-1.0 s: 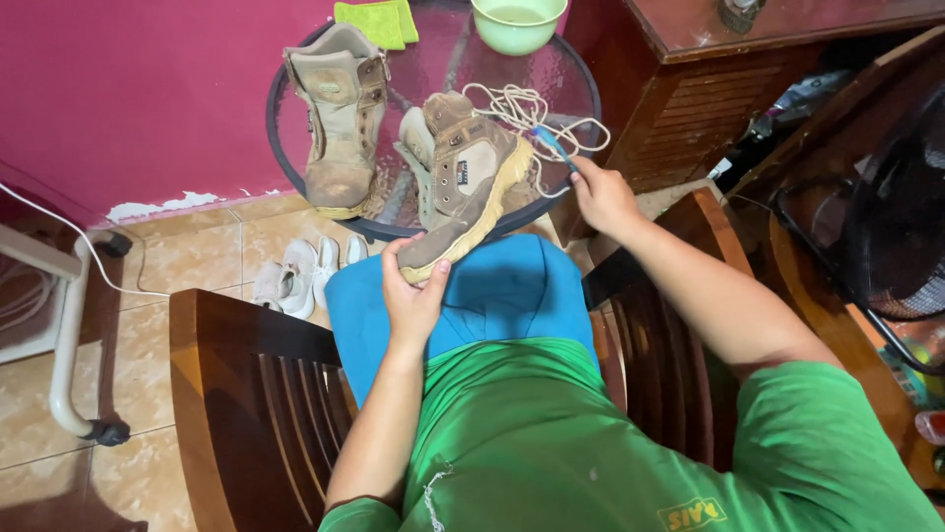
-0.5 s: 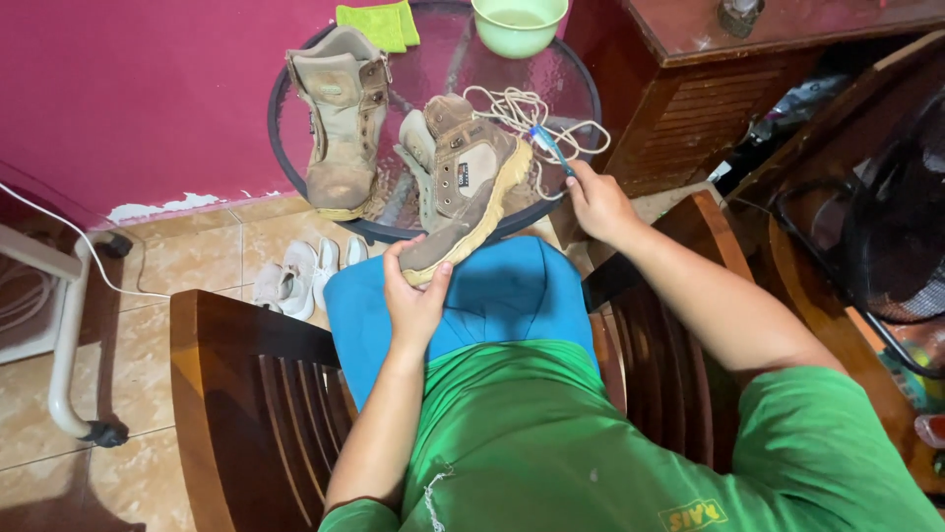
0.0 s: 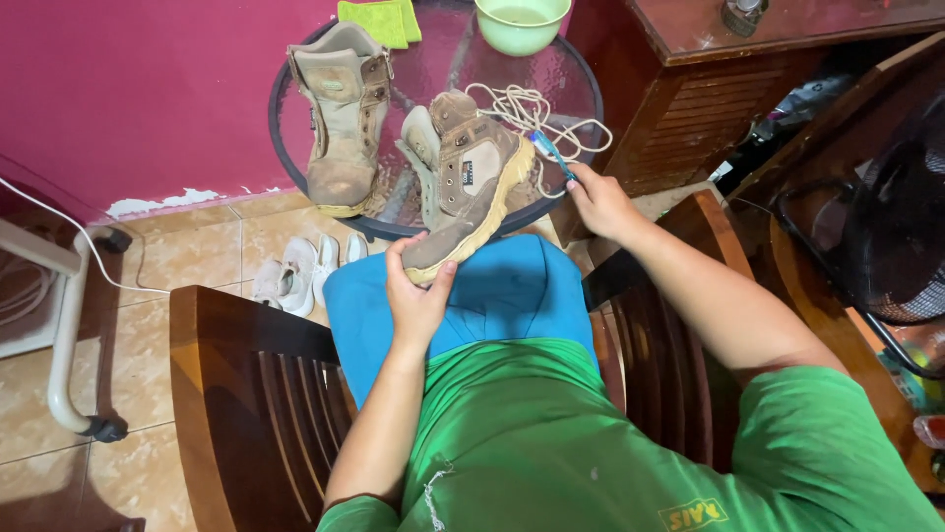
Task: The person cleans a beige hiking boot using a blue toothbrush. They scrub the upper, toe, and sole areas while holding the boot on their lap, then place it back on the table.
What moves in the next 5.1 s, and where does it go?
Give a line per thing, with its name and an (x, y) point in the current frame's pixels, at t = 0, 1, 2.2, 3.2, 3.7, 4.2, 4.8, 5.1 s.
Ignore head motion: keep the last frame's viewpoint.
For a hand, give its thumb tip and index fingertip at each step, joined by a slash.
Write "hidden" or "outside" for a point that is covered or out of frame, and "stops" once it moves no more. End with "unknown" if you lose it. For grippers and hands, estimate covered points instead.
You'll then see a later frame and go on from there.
blue toothbrush: (564, 167) (546, 188) (566, 163) (501, 249) (529, 217) (543, 186) (525, 219) (532, 205)
right hand: (567, 182)/(560, 170) (553, 203)/(544, 184) (575, 181)/(569, 166) (523, 259)/(509, 245) (539, 224)/(529, 207) (553, 199)/(546, 181) (539, 228)/(528, 211) (545, 217)/(532, 197)

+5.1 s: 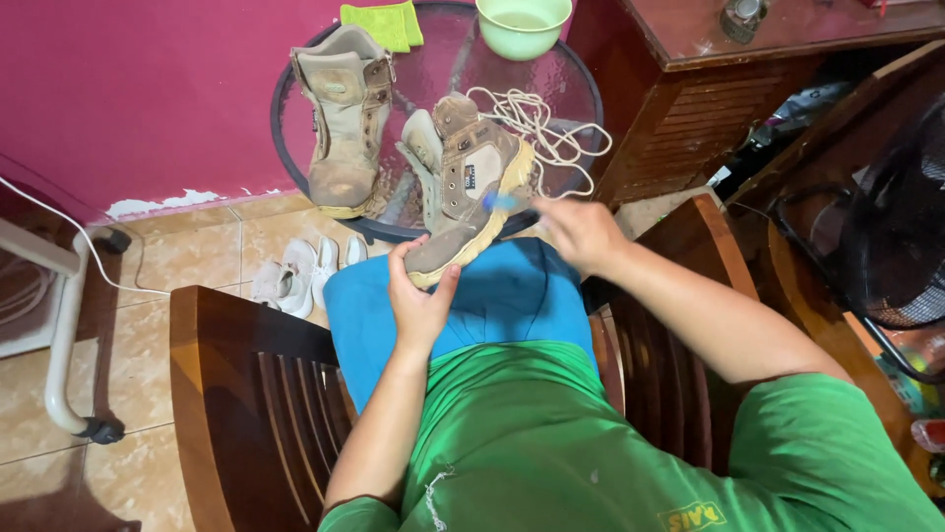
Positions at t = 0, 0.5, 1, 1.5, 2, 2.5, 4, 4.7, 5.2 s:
beige hiking boot: (468, 188) (467, 189) (469, 188) (469, 188) (467, 188) (465, 187) (479, 187) (473, 177) (474, 144)
blue toothbrush: (530, 208) (539, 197) (542, 186) (542, 190) (554, 176) (553, 176) (578, 150) (556, 173) (562, 166)
left hand: (457, 265)/(418, 243) (461, 266)/(420, 244) (464, 267)/(421, 243) (464, 267)/(422, 243) (462, 266)/(420, 243) (461, 265)/(419, 242) (479, 274)/(433, 242) (506, 278)/(469, 244) (509, 240)/(482, 203)
right hand: (543, 221)/(530, 201) (549, 209)/(540, 191) (552, 200)/(543, 183) (551, 202)/(539, 186) (561, 195)/(553, 180) (562, 193)/(553, 176) (583, 166)/(571, 155) (551, 191)/(542, 180) (563, 186)/(548, 179)

